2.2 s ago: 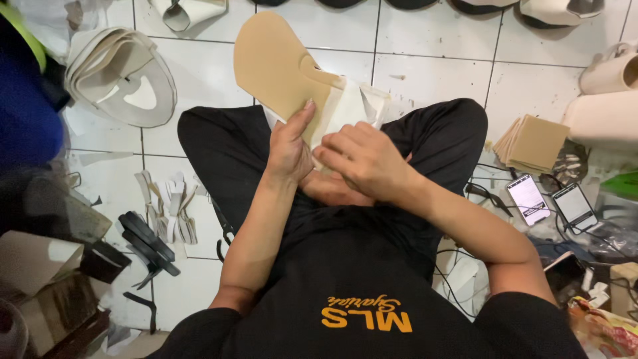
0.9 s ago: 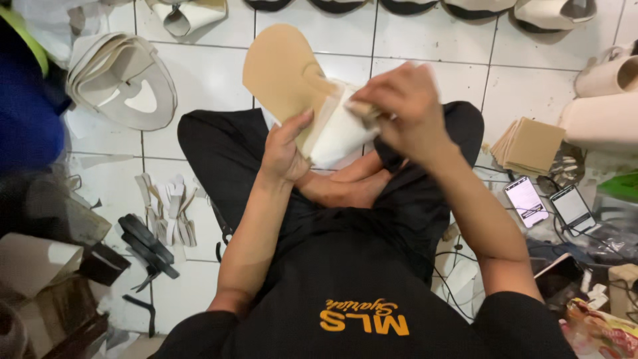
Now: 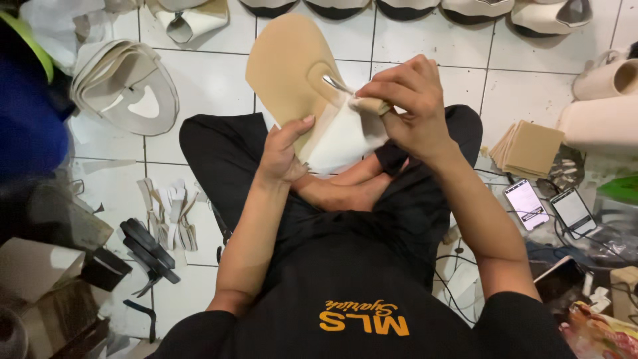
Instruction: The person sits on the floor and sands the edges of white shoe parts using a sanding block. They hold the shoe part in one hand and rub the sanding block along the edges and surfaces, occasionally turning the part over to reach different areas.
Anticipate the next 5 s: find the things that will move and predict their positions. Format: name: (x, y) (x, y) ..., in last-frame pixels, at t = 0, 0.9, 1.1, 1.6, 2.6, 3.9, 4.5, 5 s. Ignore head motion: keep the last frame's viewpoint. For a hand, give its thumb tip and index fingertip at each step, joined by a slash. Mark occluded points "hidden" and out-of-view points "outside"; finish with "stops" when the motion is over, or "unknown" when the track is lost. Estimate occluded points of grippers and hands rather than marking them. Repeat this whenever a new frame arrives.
white and tan shoe upper: (314, 100) (275, 111) (272, 100) (282, 102) (288, 100) (278, 108) (285, 100) (319, 107)
small tan sanding tool: (367, 104) (350, 106) (346, 109) (376, 90) (356, 103) (354, 106) (361, 118) (362, 89)
left hand: (312, 124)/(312, 97) (252, 121)/(264, 96) (289, 143)/(275, 102) (306, 148)/(293, 109) (321, 142)/(311, 111) (284, 127)/(269, 100) (291, 124)/(273, 94) (338, 130)/(328, 105)
right hand: (378, 96)/(361, 99) (351, 111)/(352, 106) (348, 117)/(350, 109) (372, 100)/(378, 91) (349, 109)/(352, 98) (355, 113)/(359, 110) (358, 129)/(364, 124) (346, 98)/(355, 87)

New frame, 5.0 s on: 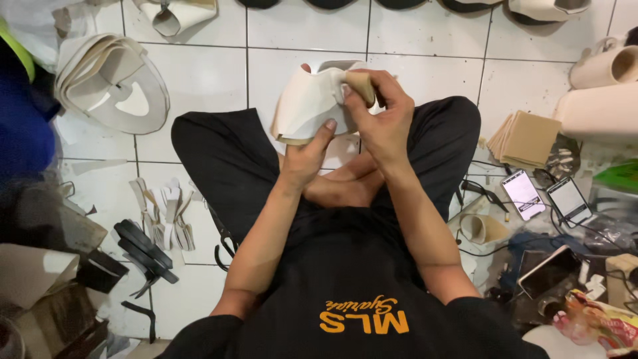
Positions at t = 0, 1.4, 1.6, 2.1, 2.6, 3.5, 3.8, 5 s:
white and tan shoe upper: (314, 103) (311, 112) (317, 109) (317, 119) (310, 116) (310, 121) (310, 119) (319, 118)
small tan sanding tool: (359, 84) (362, 78) (367, 93) (355, 106) (345, 128) (355, 110) (357, 102) (367, 100)
left hand: (334, 126)/(324, 100) (341, 135)/(317, 100) (343, 136)/(336, 107) (344, 142)/(333, 112) (339, 151)/(337, 134) (334, 133)/(329, 92) (336, 141)/(325, 107) (339, 156)/(336, 125)
right hand: (342, 93)/(351, 82) (358, 92)/(363, 80) (360, 98)/(364, 86) (350, 113)/(347, 100) (347, 138)/(334, 126) (352, 118)/(351, 108) (350, 110)/(354, 98) (353, 116)/(359, 104)

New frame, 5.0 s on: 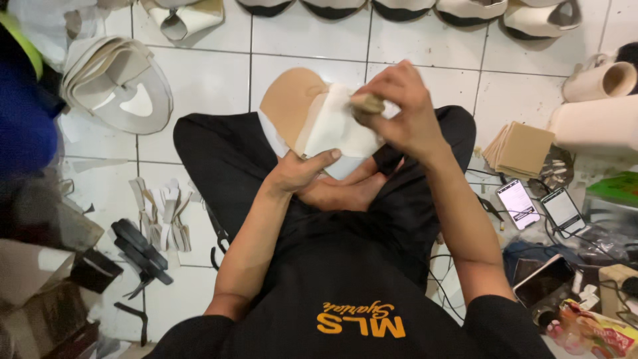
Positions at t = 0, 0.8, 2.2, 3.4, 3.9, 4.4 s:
white and tan shoe upper: (319, 120) (309, 115) (321, 122) (262, 103) (271, 84) (274, 76)
small tan sanding tool: (366, 103) (368, 134) (350, 125) (347, 106) (353, 122) (371, 97)
left hand: (338, 157)/(336, 127) (333, 155)/(334, 124) (322, 117)/(328, 99) (267, 132)/(258, 98) (266, 104)/(260, 75) (281, 91)/(273, 65)
right hand: (352, 117)/(358, 106) (388, 141)/(361, 126) (351, 132)/(350, 119) (347, 112)/(350, 107) (352, 135)/(358, 128) (365, 107)/(369, 99)

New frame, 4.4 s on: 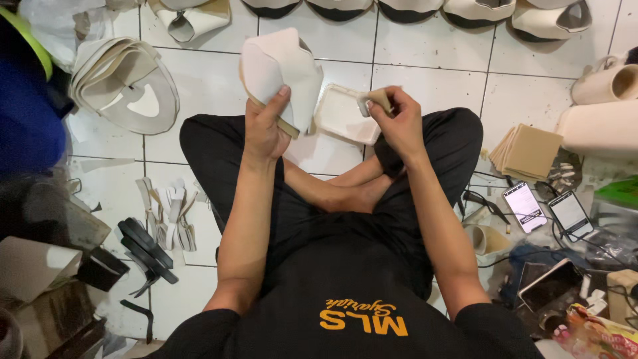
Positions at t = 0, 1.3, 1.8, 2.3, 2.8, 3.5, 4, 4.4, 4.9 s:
white and tan shoe upper: (282, 80) (314, 107) (321, 112) (318, 110) (315, 118) (274, 106) (286, 96) (299, 103) (323, 110)
small tan sanding tool: (378, 100) (379, 74) (356, 86) (340, 143) (401, 73) (358, 108) (358, 126) (396, 97) (368, 91)
left hand: (289, 94)/(281, 69) (314, 122)/(317, 105) (321, 117)/(329, 113) (305, 103)/(319, 100) (303, 121)/(308, 102) (258, 117)/(259, 93) (281, 104)/(281, 83) (274, 101)/(280, 88) (288, 111)/(320, 91)
right hand: (372, 110)/(376, 102) (372, 80)/(374, 72) (355, 91)/(353, 81) (337, 146)/(333, 136) (392, 79)/(395, 74) (357, 119)/(361, 112) (357, 138)/(365, 133) (390, 101)/(403, 97) (357, 92)/(370, 93)

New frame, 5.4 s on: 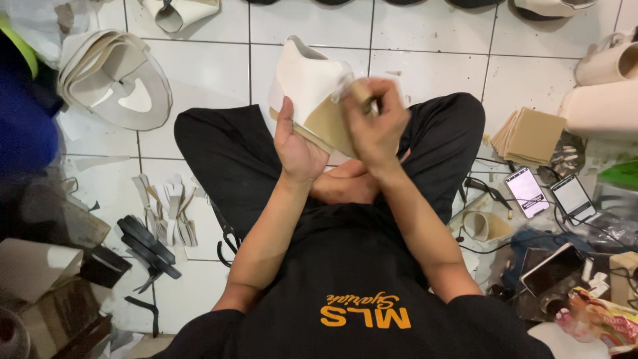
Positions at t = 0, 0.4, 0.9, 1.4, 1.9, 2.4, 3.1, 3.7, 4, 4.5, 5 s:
white and tan shoe upper: (315, 100) (313, 95) (321, 110) (330, 110) (327, 116) (334, 117) (331, 117) (333, 117) (332, 119) (339, 122) (337, 112)
small tan sanding tool: (361, 94) (342, 113) (369, 89) (373, 94) (369, 105) (360, 89) (365, 99) (355, 111) (350, 110) (352, 106) (345, 112)
left hand: (286, 105)/(314, 81) (286, 105)/(320, 79) (283, 107)/(314, 83) (295, 109)/(321, 86) (296, 103)/(336, 89) (313, 104)/(340, 93) (305, 92)/(340, 95) (308, 96)/(343, 99) (309, 96)/(349, 98) (318, 107)/(356, 97) (316, 104)/(359, 107)
right hand: (349, 96)/(362, 95) (334, 115)/(345, 116) (358, 95)/(368, 88) (367, 96)/(367, 83) (365, 105)/(357, 97) (357, 80)/(351, 79) (363, 108)/(358, 105) (362, 108)/(351, 105) (349, 112)/(348, 105) (343, 105)/(349, 98) (353, 111)/(343, 106)

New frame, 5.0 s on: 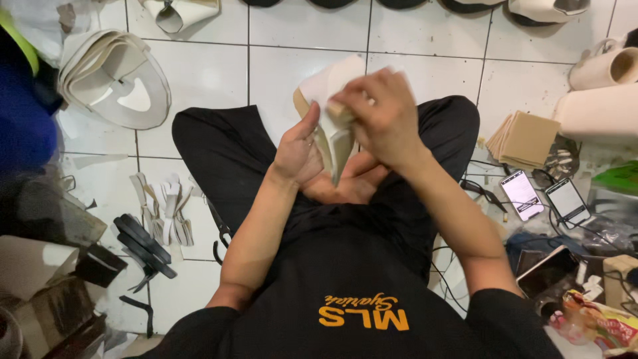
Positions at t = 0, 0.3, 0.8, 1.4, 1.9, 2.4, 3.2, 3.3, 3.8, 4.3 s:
white and tan shoe upper: (332, 110) (333, 113) (337, 124) (338, 130) (336, 122) (335, 114) (330, 118) (336, 123) (332, 124) (338, 116)
small tan sanding tool: (339, 110) (371, 87) (399, 97) (369, 131) (367, 123) (338, 136) (361, 109) (355, 117) (407, 107) (412, 105)
left hand: (311, 102)/(353, 105) (306, 97)/(344, 93) (298, 99)/(332, 94) (298, 103)/(333, 98) (299, 100)/(339, 91) (312, 97)/(362, 100) (311, 110)/(350, 103) (315, 103)/(356, 98) (291, 102)/(339, 96) (298, 103)/(328, 90)
right hand: (347, 109)/(337, 104) (370, 88)/(364, 79) (383, 95)/(392, 94) (362, 131)/(367, 123) (369, 123)/(363, 118) (345, 134)/(333, 128) (356, 113)/(353, 102) (354, 121)/(349, 110) (389, 116)/(394, 101) (397, 106)/(406, 97)

